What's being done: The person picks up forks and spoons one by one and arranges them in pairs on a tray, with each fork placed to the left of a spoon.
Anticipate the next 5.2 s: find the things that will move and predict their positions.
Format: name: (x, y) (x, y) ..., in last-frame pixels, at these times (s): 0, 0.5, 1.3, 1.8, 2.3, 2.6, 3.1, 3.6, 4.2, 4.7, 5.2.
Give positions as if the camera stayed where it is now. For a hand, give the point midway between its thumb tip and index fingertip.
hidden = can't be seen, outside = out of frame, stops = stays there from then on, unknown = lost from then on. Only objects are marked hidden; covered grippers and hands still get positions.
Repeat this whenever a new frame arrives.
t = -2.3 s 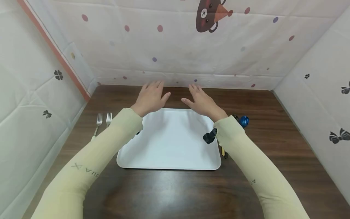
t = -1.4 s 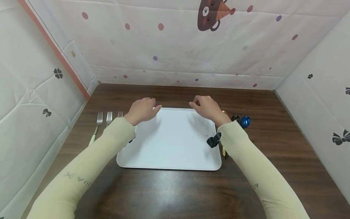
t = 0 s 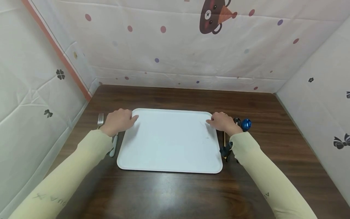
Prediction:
fork with light blue handle: (117, 135) (117, 135) (117, 135) (116, 134) (117, 135) (121, 132) (130, 133) (133, 133) stops
left hand: (133, 120) (123, 124) (113, 135) (114, 139) (115, 139) (119, 136) (126, 137) (131, 136) (132, 136) (129, 133) (125, 133)

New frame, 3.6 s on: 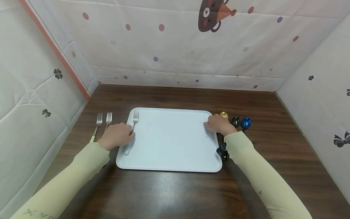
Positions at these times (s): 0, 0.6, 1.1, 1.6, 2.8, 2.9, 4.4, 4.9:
right hand: (208, 124) (208, 125) (208, 125) (208, 124) (224, 125) (225, 126) (226, 130) (222, 127)

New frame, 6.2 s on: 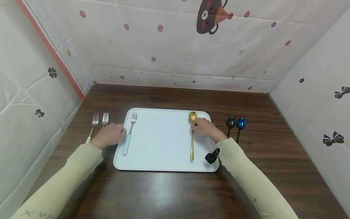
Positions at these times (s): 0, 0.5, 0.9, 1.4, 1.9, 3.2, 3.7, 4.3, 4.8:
gold spoon: (192, 136) (185, 135) (180, 135) (174, 136) (168, 135) (152, 136) (147, 135) (145, 135) (143, 134)
right hand: (194, 130) (187, 130) (183, 130) (177, 130) (171, 129) (155, 130) (150, 129) (147, 129) (145, 128)

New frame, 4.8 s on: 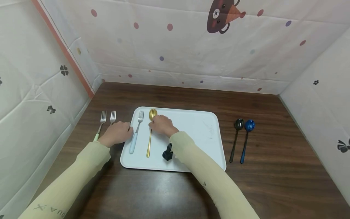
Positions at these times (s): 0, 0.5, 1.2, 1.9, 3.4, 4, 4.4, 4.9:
right hand: (153, 127) (153, 128) (153, 127) (166, 124) (200, 120) (210, 120) (217, 118) (220, 120)

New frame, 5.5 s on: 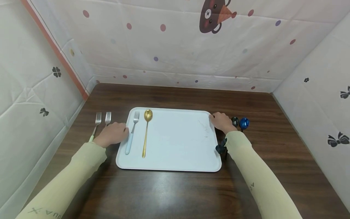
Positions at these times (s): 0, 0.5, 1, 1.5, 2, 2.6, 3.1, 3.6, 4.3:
fork with pink handle: (103, 133) (103, 133) (103, 133) (103, 133) (103, 133) (105, 133) (107, 133) (112, 131) (124, 130)
left hand: (125, 133) (125, 132) (119, 126) (107, 130) (103, 137) (102, 141) (103, 141) (109, 139) (121, 137)

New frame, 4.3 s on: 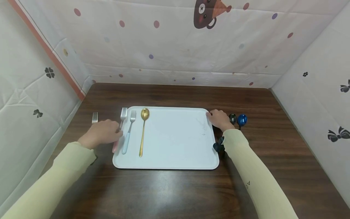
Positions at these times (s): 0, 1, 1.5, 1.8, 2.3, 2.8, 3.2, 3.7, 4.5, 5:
fork with pink handle: (119, 130) (143, 133) (148, 132) (151, 132) (155, 133) stops
left hand: (116, 137) (140, 138) (146, 137) (149, 136) (153, 137) (155, 137) (151, 133) (144, 129) (123, 122) (123, 124)

